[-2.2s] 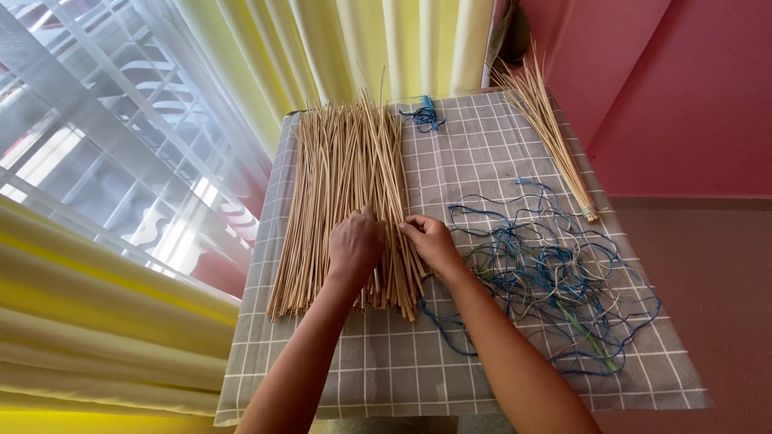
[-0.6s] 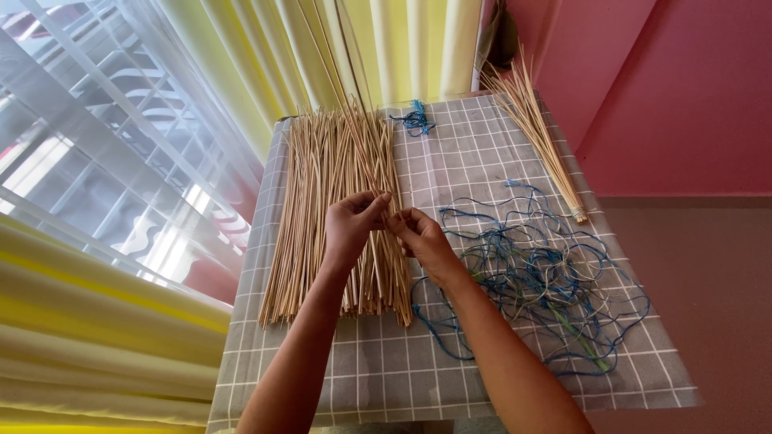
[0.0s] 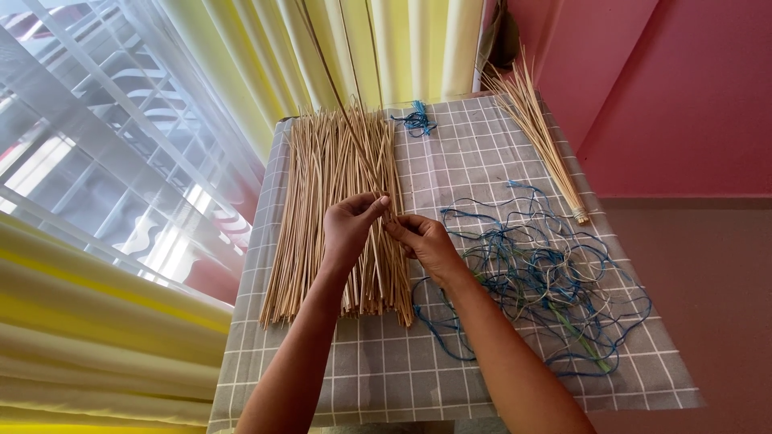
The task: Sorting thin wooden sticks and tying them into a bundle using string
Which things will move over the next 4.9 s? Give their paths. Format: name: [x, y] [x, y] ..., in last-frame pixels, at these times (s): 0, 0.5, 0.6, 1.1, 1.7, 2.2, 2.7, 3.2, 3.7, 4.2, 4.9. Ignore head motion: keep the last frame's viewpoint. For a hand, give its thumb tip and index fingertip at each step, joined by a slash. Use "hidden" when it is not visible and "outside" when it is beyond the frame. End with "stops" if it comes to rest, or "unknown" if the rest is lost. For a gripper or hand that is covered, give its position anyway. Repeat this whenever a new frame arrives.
small bunch of thin wooden sticks: [359, 145] [422, 152] [419, 148] [413, 149] [397, 153] [413, 154] [440, 157] [418, 159] [453, 155] [443, 153] [457, 152]
left hand: [390, 196]/[385, 196] [373, 220]/[366, 226] [386, 240]/[362, 241] [354, 232]/[350, 239] [400, 241]/[395, 238] [377, 231]/[377, 240] [365, 245]/[355, 249] [403, 238]/[400, 245] [394, 226]/[385, 229] [380, 194]/[380, 201] [394, 230]/[386, 234]
right hand: [386, 220]/[388, 223] [418, 205]/[413, 207] [422, 201]/[414, 207] [418, 203]/[408, 211] [395, 218]/[393, 221] [405, 211]/[400, 216] [413, 205]/[407, 213] [401, 213]/[399, 223] [436, 194]/[425, 216] [425, 198]/[407, 211] [435, 195]/[427, 211]

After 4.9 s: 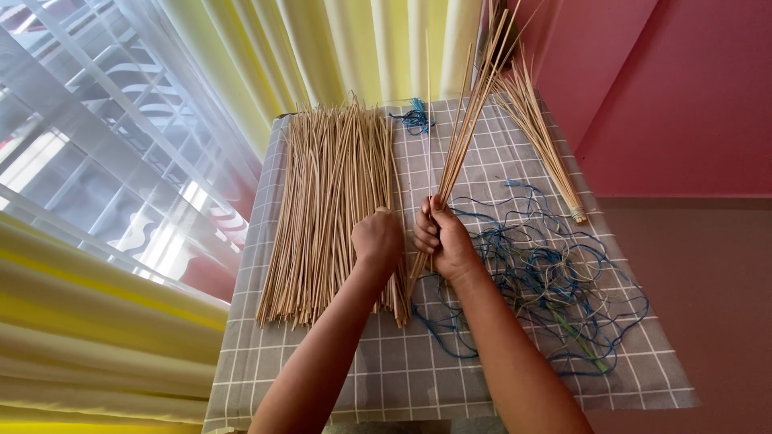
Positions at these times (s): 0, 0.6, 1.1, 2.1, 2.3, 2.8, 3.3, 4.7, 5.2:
small bunch of thin wooden sticks: [457, 151] [432, 151] [407, 158] [471, 151] [464, 146] [453, 151] [442, 151] [436, 150] [399, 155]
left hand: [392, 229]/[385, 233] [374, 203]/[378, 211] [373, 194]/[373, 196] [410, 230]/[389, 229] [396, 229]/[389, 234] [363, 221]/[357, 225] [352, 229]/[345, 224] [336, 211]/[342, 205] [385, 192]/[385, 190]
right hand: [434, 194]/[426, 210] [415, 202]/[405, 216] [391, 222]/[393, 226] [440, 193]/[434, 205] [440, 194]/[435, 205] [431, 198]/[423, 208] [422, 202]/[414, 212] [421, 202]/[412, 214] [394, 219]/[399, 230]

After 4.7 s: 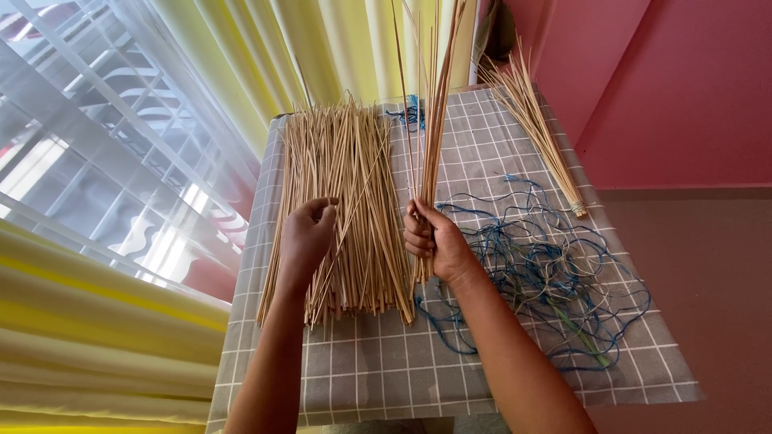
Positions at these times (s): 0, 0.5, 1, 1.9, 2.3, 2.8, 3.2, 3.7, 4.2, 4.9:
small bunch of thin wooden sticks: [432, 147] [395, 153] [436, 147] [425, 153] [439, 152] [450, 153] [447, 153] [423, 152] [434, 153] [454, 160]
left hand: [333, 211]/[339, 205] [382, 191]/[382, 189] [364, 226]/[356, 236] [364, 232]/[357, 235] [397, 247]/[389, 253] [389, 234]/[386, 239] [371, 207]/[372, 212] [402, 219]/[400, 220] [370, 224]/[363, 234] [416, 243]/[398, 238]
right hand: [419, 201]/[410, 212] [391, 218]/[396, 229] [416, 201]/[410, 217] [409, 205]/[404, 217] [422, 199]/[418, 208] [431, 197]/[426, 205] [425, 199]/[420, 205] [409, 205]/[400, 217] [413, 203]/[407, 211] [437, 195]/[435, 203]

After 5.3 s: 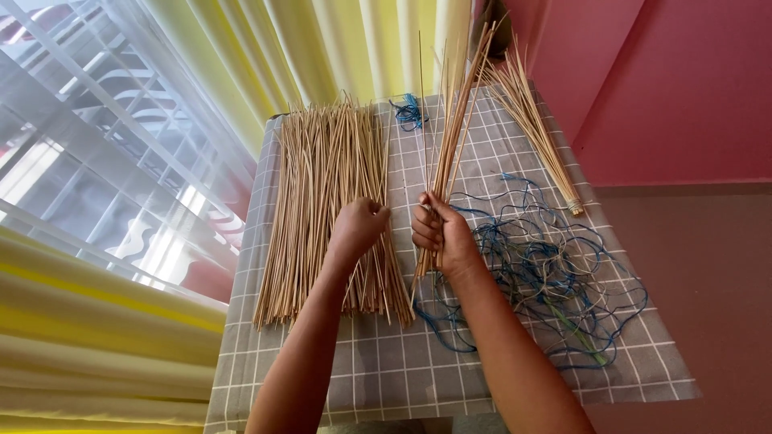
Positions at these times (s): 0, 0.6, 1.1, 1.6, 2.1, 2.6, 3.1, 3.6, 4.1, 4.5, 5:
small bunch of thin wooden sticks: [448, 154] [426, 158] [433, 154] [411, 152] [419, 165] [419, 168] [420, 168] [419, 168] [401, 161] [399, 160] [412, 163]
left hand: [391, 213]/[381, 221] [383, 248]/[363, 248] [358, 191]/[360, 196] [337, 205]/[337, 209] [305, 226]/[297, 233] [326, 223]/[319, 218] [332, 222]/[327, 225] [330, 221]/[327, 232] [367, 186]/[371, 189] [365, 211]/[353, 221] [337, 231]/[334, 238]
right hand: [431, 193]/[423, 200] [413, 198]/[407, 214] [418, 198]/[407, 206] [402, 207]/[398, 221] [406, 207]/[400, 217] [406, 206]/[401, 216] [406, 206]/[402, 216] [407, 206]/[402, 216] [398, 210]/[390, 222] stops

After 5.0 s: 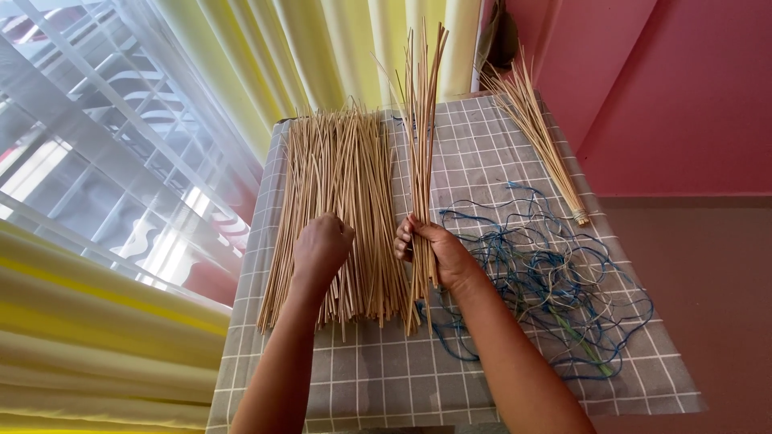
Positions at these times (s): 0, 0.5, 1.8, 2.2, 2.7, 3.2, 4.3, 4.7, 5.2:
small bunch of thin wooden sticks: [421, 169] [433, 164] [436, 174] [440, 172] [438, 172] [421, 169] [444, 180] [431, 173] [430, 179]
left hand: [345, 234]/[340, 242] [372, 223]/[370, 225] [376, 238]/[369, 246] [380, 255]/[368, 258] [374, 248]/[364, 253] [406, 235]/[402, 240] [379, 219]/[378, 223] [384, 236]/[381, 241] [326, 235]/[317, 241]
right hand: [406, 213]/[403, 229] [419, 207]/[408, 217] [415, 209]/[410, 215] [422, 207]/[415, 213] [423, 207]/[417, 214] [412, 213]/[402, 221] [423, 204]/[417, 213] [417, 210]/[407, 219] [415, 210]/[407, 217]

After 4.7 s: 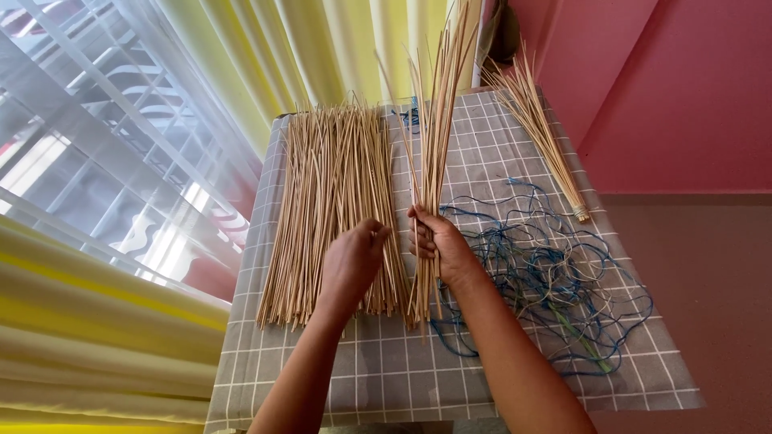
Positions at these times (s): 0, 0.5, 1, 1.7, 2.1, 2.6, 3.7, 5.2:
left hand: [385, 232]/[382, 237] [326, 230]/[318, 236] [326, 216]/[323, 224] [393, 234]/[396, 243] [323, 230]/[316, 239] [321, 224]/[315, 230] [315, 207]/[315, 204] [336, 173]/[335, 160]

